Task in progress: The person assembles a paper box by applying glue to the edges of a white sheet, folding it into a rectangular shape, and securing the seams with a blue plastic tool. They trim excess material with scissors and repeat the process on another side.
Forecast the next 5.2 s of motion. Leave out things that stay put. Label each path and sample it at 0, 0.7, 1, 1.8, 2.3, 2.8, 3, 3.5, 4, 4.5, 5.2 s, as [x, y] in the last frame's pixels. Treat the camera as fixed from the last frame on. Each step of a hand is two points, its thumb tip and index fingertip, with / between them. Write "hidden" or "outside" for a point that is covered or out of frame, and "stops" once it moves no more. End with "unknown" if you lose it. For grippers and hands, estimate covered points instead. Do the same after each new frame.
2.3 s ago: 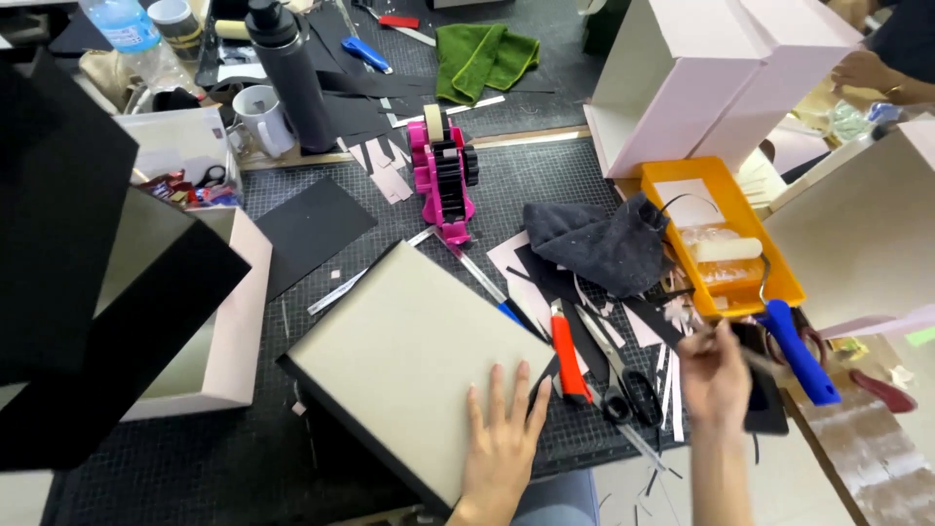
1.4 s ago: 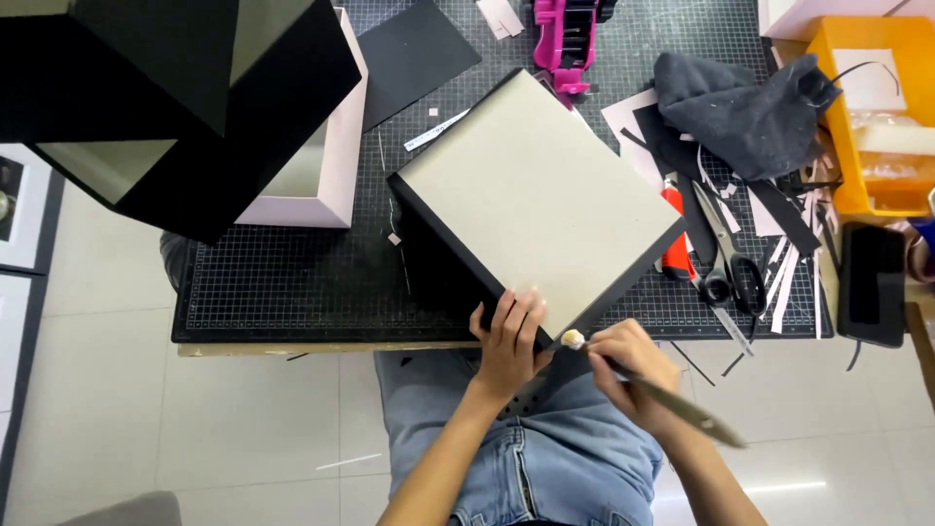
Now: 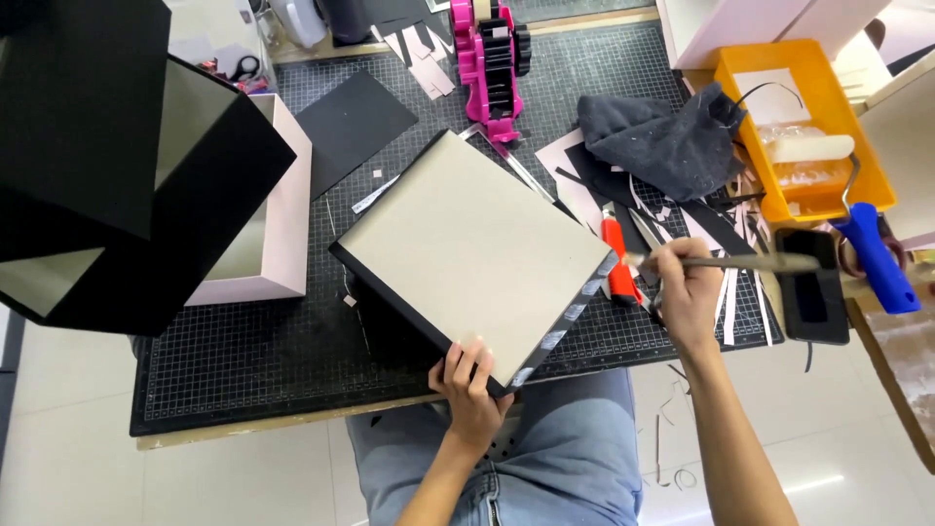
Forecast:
wooden-handled glue brush: [720, 262] [618, 352] [613, 406] [632, 388] [584, 451] [587, 351] [692, 280] [649, 294] [699, 216] [613, 311] [822, 202]
right hand: [651, 254]/[650, 263] [567, 347]/[561, 366] [548, 386]/[545, 398] [583, 357]/[578, 360] [539, 401]/[537, 416] [573, 340]/[574, 350] [639, 258]/[634, 271] [597, 298]/[592, 313] [644, 225]/[645, 249] [592, 316]/[594, 323] [814, 198]/[810, 180]

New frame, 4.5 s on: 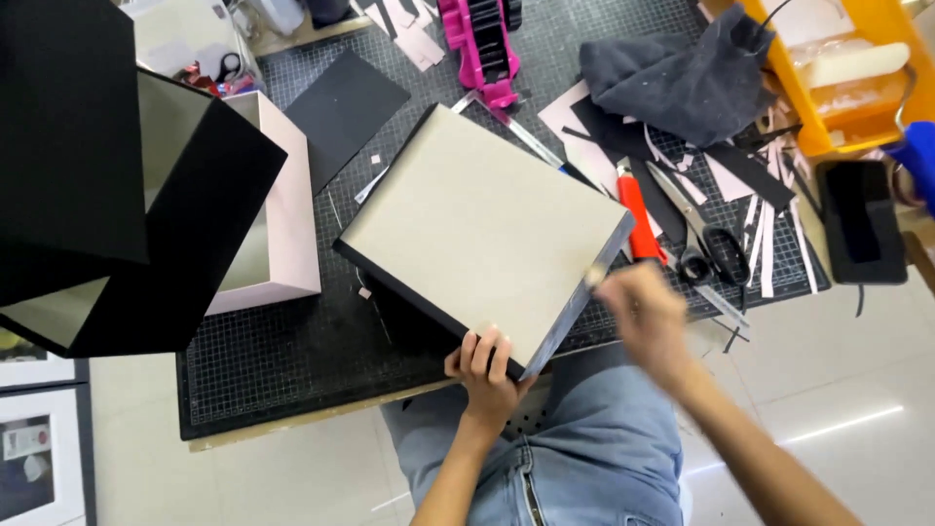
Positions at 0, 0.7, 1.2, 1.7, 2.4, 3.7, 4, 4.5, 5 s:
beige box with black paper sides: [484, 238] [478, 246] [469, 266] [468, 263] [459, 267] stops
wooden-handled glue brush: [627, 281] [864, 128] [844, 139] stops
blue plastic squeegee with black edge: [583, 160] [583, 160] [583, 160] [626, 128] [571, 300] [567, 169] [592, 105] [563, 138] [513, 135]
left hand: [543, 375]/[509, 344] [509, 379]/[514, 354] [580, 382]/[553, 353] [544, 194]/[545, 169] [557, 169]/[554, 179] [551, 172]/[547, 163] [547, 182]/[517, 129] [581, 215]/[532, 126] [563, 222]/[532, 121]
right hand: [604, 287]/[607, 294] [856, 124]/[850, 103] [605, 198]/[596, 187] [580, 155]/[593, 128] [574, 335]/[567, 294] [572, 200]/[588, 165] [577, 135]/[587, 109] [582, 159]/[584, 134] [567, 174]/[566, 148]

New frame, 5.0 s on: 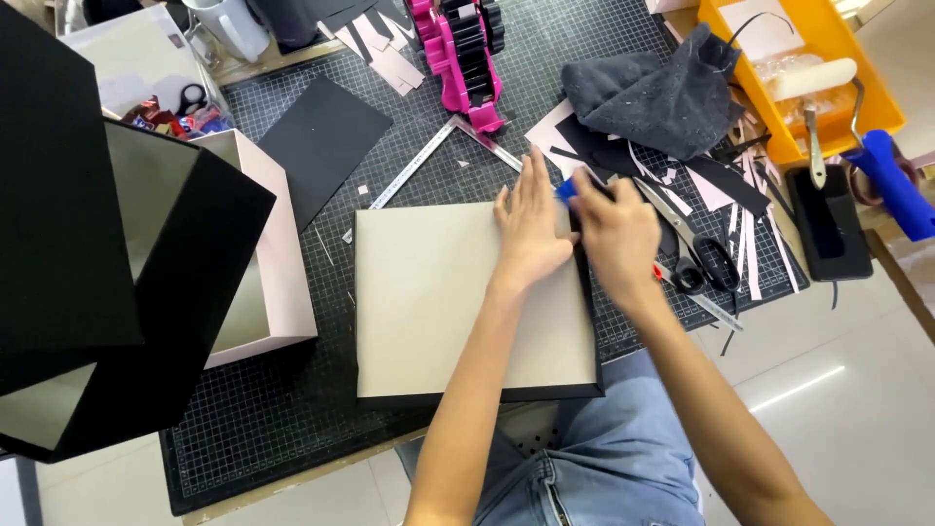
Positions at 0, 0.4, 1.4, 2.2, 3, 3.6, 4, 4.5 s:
blue plastic squeegee with black edge: [577, 188] [556, 218] [573, 293] [589, 355] [607, 298] [598, 287] [601, 225] [581, 337]
left hand: [571, 243]/[536, 146] [543, 201]/[500, 149] [544, 185]/[549, 157] [592, 204]/[576, 186] [568, 197]/[572, 184] [559, 194]/[566, 176] [551, 197]/[561, 171] [592, 192]/[563, 197]
right hand: [574, 197]/[572, 171] [559, 229]/[552, 210] [577, 304]/[572, 278] [595, 373]/[590, 346] [615, 310]/[602, 292] [607, 293]/[596, 274] [599, 242]/[589, 222] [586, 347]/[570, 326]

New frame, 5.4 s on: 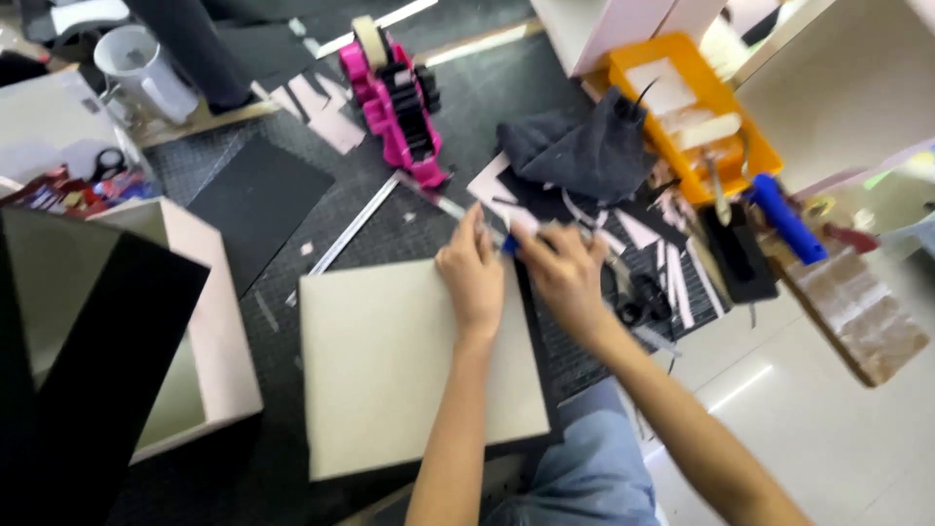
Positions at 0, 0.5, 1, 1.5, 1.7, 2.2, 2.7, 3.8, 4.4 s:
blue plastic squeegee with black edge: [522, 243] [600, 176] [582, 180] [607, 331] [598, 386] [588, 396] [578, 365] [541, 227] [529, 209]
left hand: [484, 241]/[479, 210] [477, 223]/[475, 227] [472, 225]/[473, 212] [474, 223]/[481, 233] [476, 241]/[487, 215] [487, 237]/[495, 224] [495, 242]/[505, 237] [495, 244]/[504, 238] [495, 243]/[497, 231]
right hand: [524, 253]/[515, 237] [588, 170]/[613, 147] [580, 193]/[590, 176] [602, 331]/[601, 319] [576, 400]/[586, 374] [566, 417]/[581, 369] [555, 379]/[573, 349] [522, 242]/[537, 218] [517, 221]/[528, 198]

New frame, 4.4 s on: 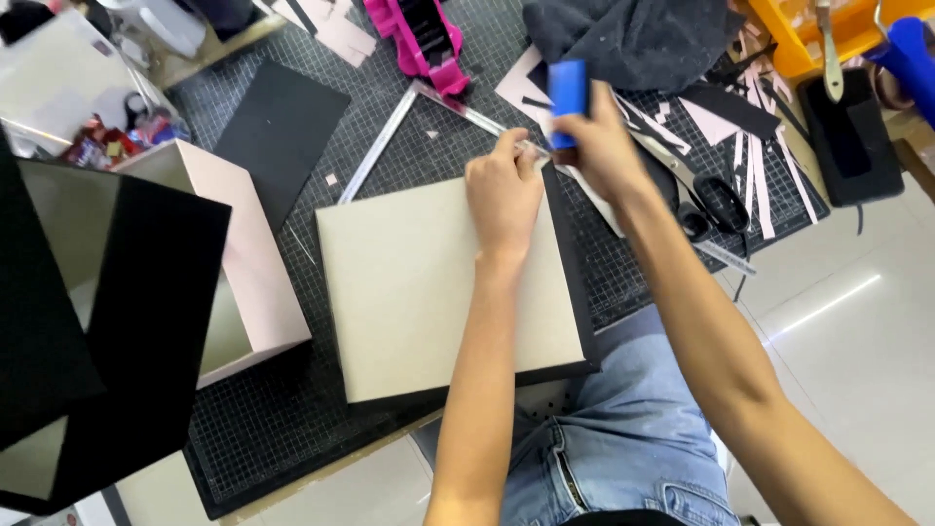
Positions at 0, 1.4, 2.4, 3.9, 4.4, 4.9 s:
blue plastic squeegee with black edge: [568, 104] [608, 172] [570, 189] [582, 319] [601, 335] [609, 356]
left hand: [529, 150]/[532, 136] [540, 157]/[517, 109] [470, 140]/[464, 111] [505, 138]/[490, 110] [509, 138]/[493, 110] [512, 135]/[496, 111]
right hand: [554, 120]/[567, 89] [590, 178]/[596, 132] [561, 193]/[562, 159] [598, 312]/[580, 282] [606, 333]/[601, 310] [609, 358]/[609, 328]

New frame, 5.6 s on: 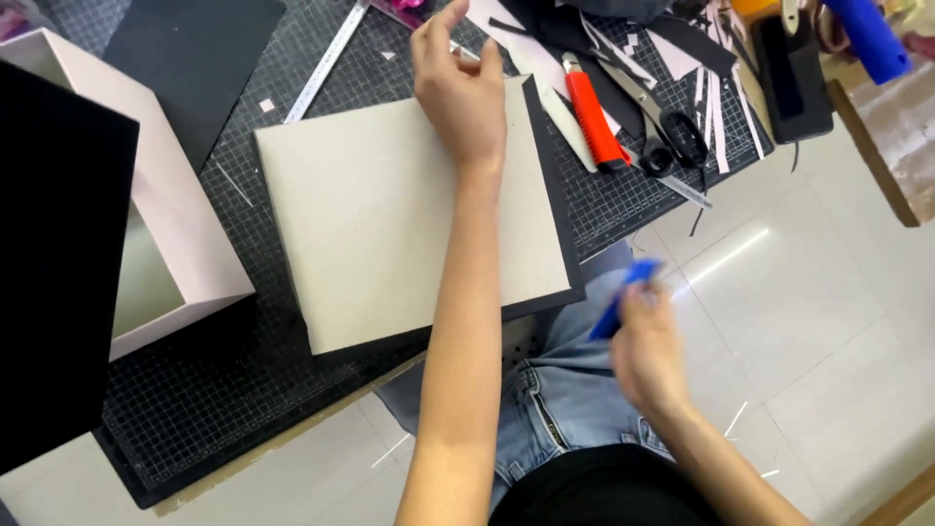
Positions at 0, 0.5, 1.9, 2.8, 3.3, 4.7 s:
beige box with black paper sides: [416, 216] [416, 218] [430, 211] [429, 220] [435, 227] [446, 221]
wooden-handled glue brush: [790, 9] [790, 9] [790, 9] [790, 9] [790, 9] outside
blue plastic squeegee with black edge: [625, 298] [580, 264] [628, 316] [638, 327] [699, 116] [671, 83]
left hand: [485, 44]/[466, 10] [483, 43]/[467, 8] [465, 34]/outside [271, 206]/[259, 237] [449, 348]/[424, 331] [573, 235]/[619, 154]
right hand: [620, 296]/[614, 288] [582, 253]/[563, 229] [618, 300]/[579, 313] [590, 265]/[559, 313] [652, 136]/[679, 88] outside

